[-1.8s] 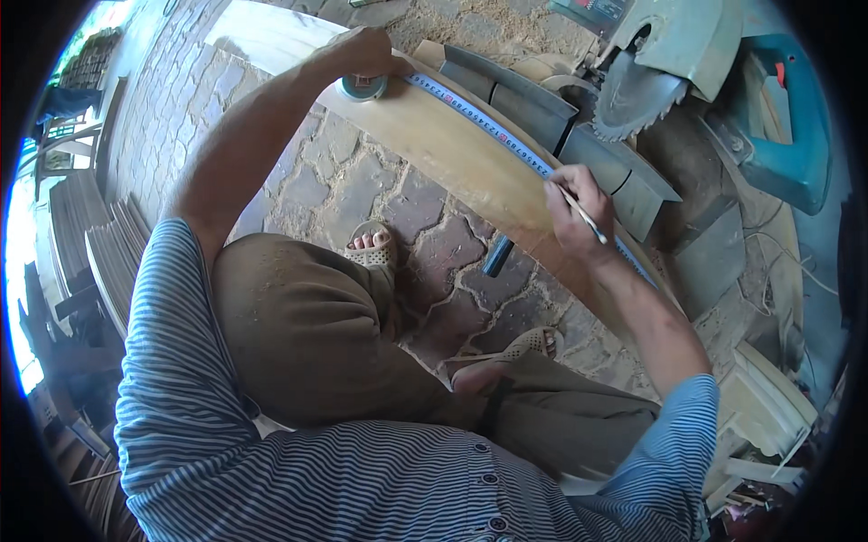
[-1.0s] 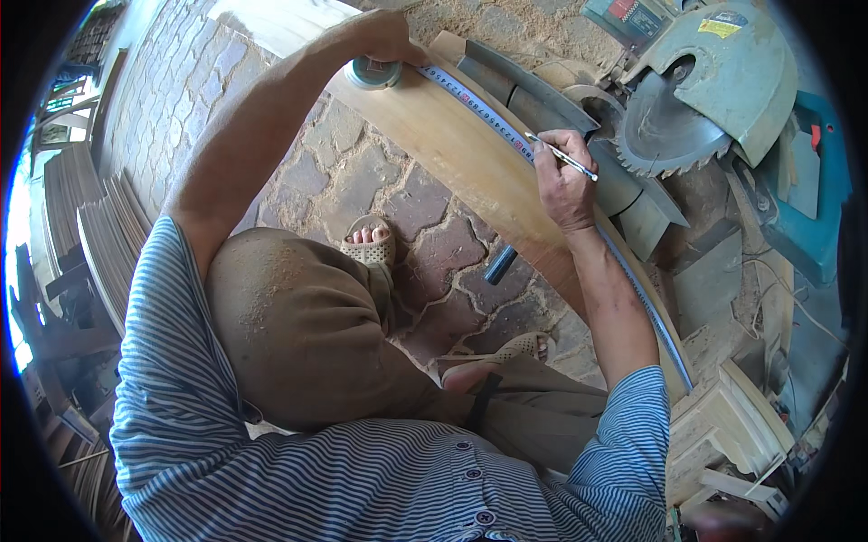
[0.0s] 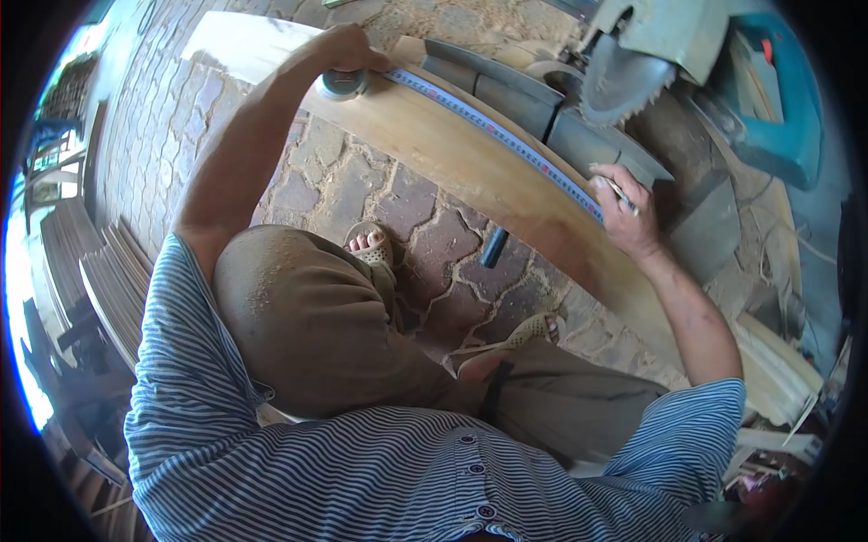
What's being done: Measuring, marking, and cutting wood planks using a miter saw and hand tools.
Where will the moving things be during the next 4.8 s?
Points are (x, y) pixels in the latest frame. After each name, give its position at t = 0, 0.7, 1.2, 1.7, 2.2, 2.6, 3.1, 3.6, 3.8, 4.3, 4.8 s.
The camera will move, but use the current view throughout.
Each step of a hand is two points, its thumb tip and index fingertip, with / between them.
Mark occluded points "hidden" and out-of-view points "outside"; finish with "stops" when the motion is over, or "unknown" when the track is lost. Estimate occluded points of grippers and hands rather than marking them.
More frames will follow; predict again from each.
tape measure with round green case: (343, 84) (371, 99) (458, 129) (398, 95) (396, 95) (394, 95) (396, 94) (394, 97) (379, 109) (481, 338) (471, 309)
pencil: (618, 194) (671, 249) (730, 283) (556, 180) (544, 131) (536, 127) (541, 125) (535, 125) (546, 157) (664, 291) hidden
wide pale wood plank: (468, 160) (468, 160) (468, 160) (468, 160) (468, 160) (468, 160) (468, 160) (468, 160) (468, 160) (493, 156) (462, 138)
left hand: (388, 69)/(351, 60) (409, 77)/(367, 72) (492, 116)/(455, 97) (443, 92)/(411, 78) unknown
right hand: (605, 179)/(602, 170) (658, 236)/(662, 247) (733, 260)/(726, 265) (541, 164)/(541, 158) (520, 115)/(521, 112) (514, 115)/(515, 114) (516, 114)/(516, 112) (515, 113)/(517, 114) (525, 140)/(527, 140) (649, 281)/(659, 258) (627, 303)/(627, 294)

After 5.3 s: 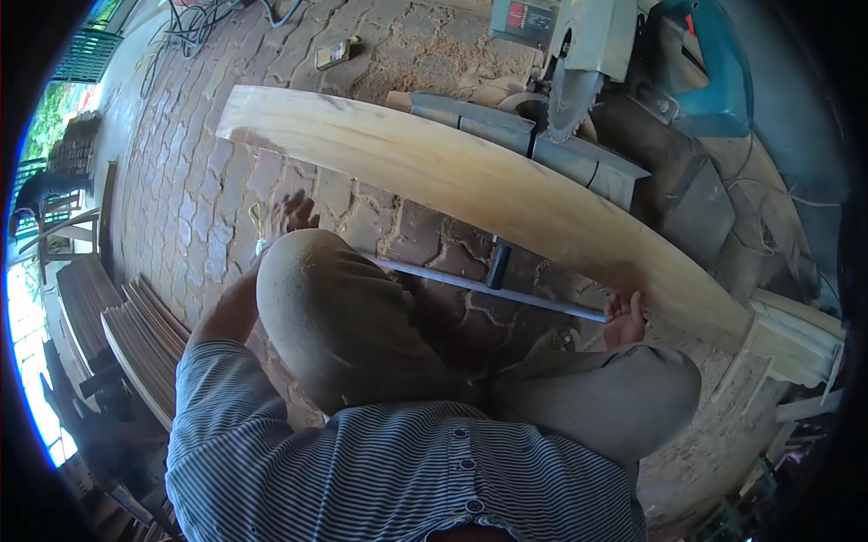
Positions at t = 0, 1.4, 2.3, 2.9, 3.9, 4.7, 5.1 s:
wide pale wood plank: (502, 192) (501, 168) (466, 154) (468, 156) (481, 153) (472, 154) (470, 153)
miter saw with teal handle: (617, 68) (617, 68) (594, 114) (578, 134) (600, 150) (583, 173) (577, 174)
left hand: (310, 219)/(305, 204) (390, 160)/(403, 134) (408, 157)/(412, 129) (419, 167)/(430, 134) (409, 167)/(434, 132) stops
right hand: (640, 296)/(631, 290) (680, 253)/(672, 262) (721, 98)/(674, 110) (706, 177)/(657, 166) (711, 145)/(662, 147) (669, 196)/(630, 185) (654, 210)/(621, 192)

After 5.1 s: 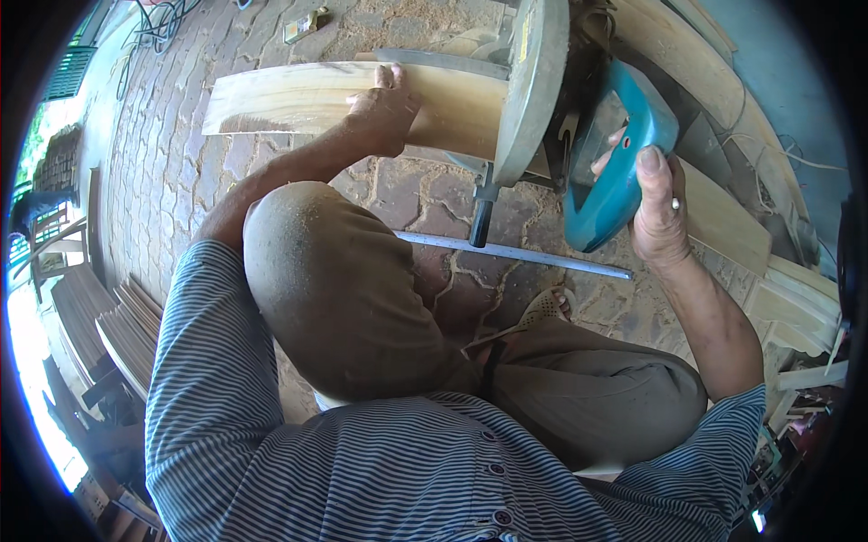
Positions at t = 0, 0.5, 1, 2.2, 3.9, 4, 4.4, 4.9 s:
wide pale wood plank: (454, 111) (449, 110) (366, 99) (365, 101) (365, 101) (365, 101) (350, 103) (424, 144)
pale wood plank offcut with brown patch: hidden hidden (731, 240) (667, 225) (674, 354) (708, 371) stops
miter saw with teal handle: (563, 115) (556, 122) (569, 82) outside stops
left hand: (393, 131)/(413, 92) (387, 131)/(409, 94) (387, 131)/(399, 87) (336, 214)/(333, 211) (349, 217)/(351, 221) (355, 192)/(361, 197) (297, 107)/(316, 101) (390, 167)/(406, 165)
right hand: (650, 145)/(613, 135) (612, 176)/(595, 152) (661, 73)/(623, 81) (686, 241)/(676, 232) (653, 321)/(654, 327) (665, 297)/(657, 297) (604, 269)/(597, 272) (602, 225)/(589, 220)

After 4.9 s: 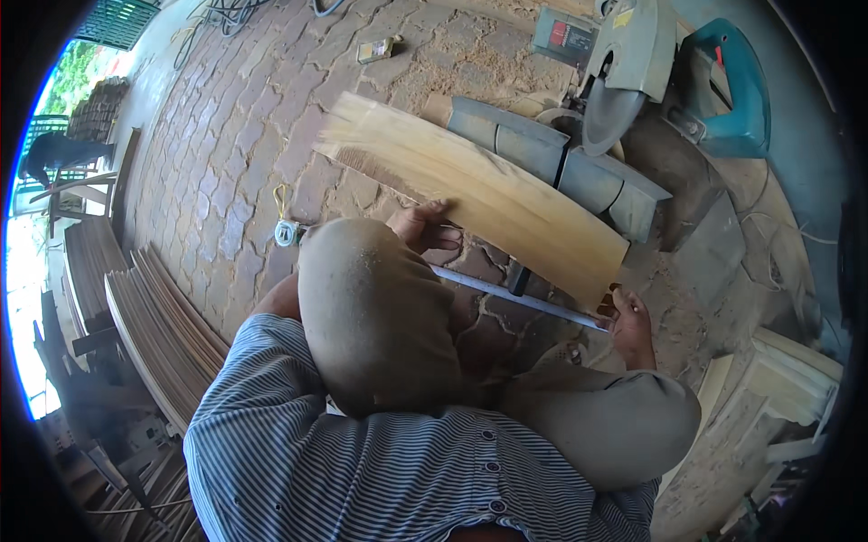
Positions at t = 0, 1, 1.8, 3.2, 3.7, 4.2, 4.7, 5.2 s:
tape measure with round green case: (287, 233) (287, 233) (287, 233) (287, 233) (287, 233) (287, 233) (287, 233) (472, 277)
pencil: hidden (687, 277) (606, 246) (686, 261) (590, 251) (685, 300) hidden hidden
wide pale wood plank: (481, 192) (580, 204) (581, 206) (570, 207) (579, 207) (576, 208) stops
left hand: (442, 205)/(455, 206) (414, 161)/(422, 173) (437, 190)/(441, 201) (436, 196)/(443, 206) (438, 197)/(446, 205) (440, 197)/(447, 205) (383, 236)/(380, 226) (388, 267)/(385, 258)
right hand: (623, 289)/(611, 283) (680, 272)/(690, 260) (591, 255)/(604, 223) (670, 250)/(691, 242) (568, 261)/(582, 232) (670, 290)/(688, 278) (624, 312)/(626, 309) (641, 256)/(623, 252)

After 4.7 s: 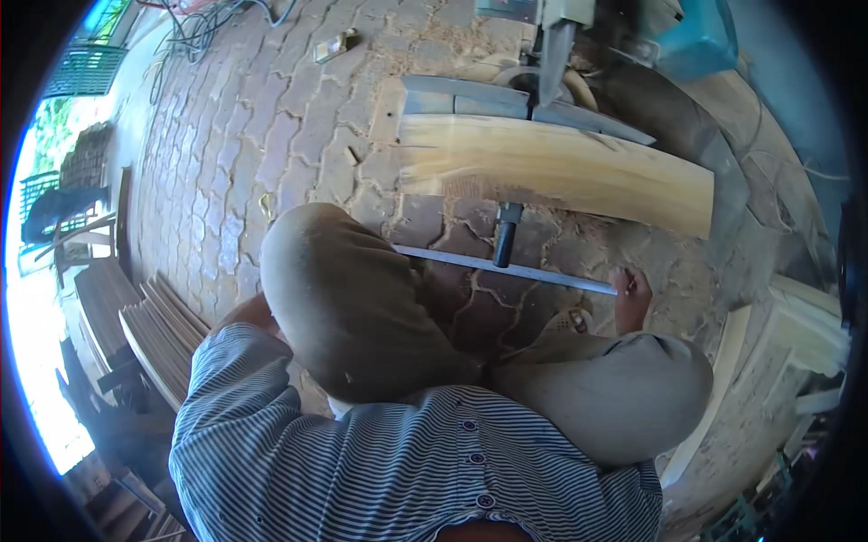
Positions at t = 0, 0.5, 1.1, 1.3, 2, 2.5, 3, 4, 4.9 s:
tape measure with round green case: (475, 263) (456, 254) (398, 303) (442, 333) outside outside hidden hidden outside
wide pale wood plank: (556, 165) (553, 171) (601, 229) (653, 288) hidden outside outside outside outside
left hand: (359, 228)/(356, 219) (369, 257)/(366, 249) (277, 268)/(277, 262) (248, 268)/(250, 266) unknown
right hand: (622, 269)/(625, 265) (629, 207)/(610, 205) (666, 256)/(654, 248) (702, 323)/(691, 315) unknown

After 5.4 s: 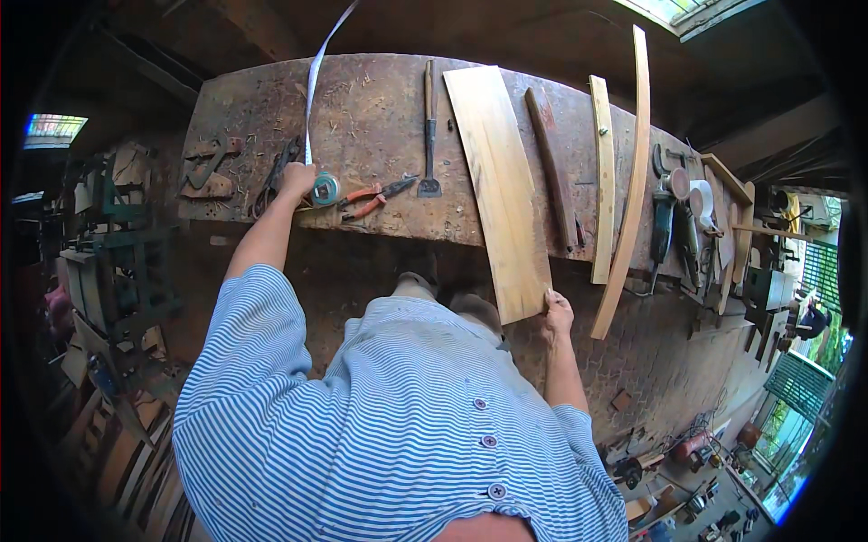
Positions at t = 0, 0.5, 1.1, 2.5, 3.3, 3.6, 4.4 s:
pencil: hidden hidden (641, 313) (741, 257) (549, 315) (574, 324) (549, 312)
wide pale wood plank: (500, 190) (505, 190) (526, 208) (526, 208) (526, 208) (505, 197) (519, 197)
curved brown wooden template: (723, 230) (723, 230) (723, 230) (732, 223) (544, 258) (405, 225) (482, 155)
left hand: (314, 164)/(306, 173) (320, 171)/(305, 181) (322, 184)/(297, 180) (478, 363)/(465, 363) (509, 300)/(513, 286) (381, 280)/(375, 264) (433, 130)/(435, 129)
right hand: (548, 290)/(547, 288) (541, 293)/(538, 289) (641, 308)/(634, 309) (738, 248)/(741, 252) (536, 301)/(534, 291) (557, 310)/(566, 307) (535, 292)/(559, 293)

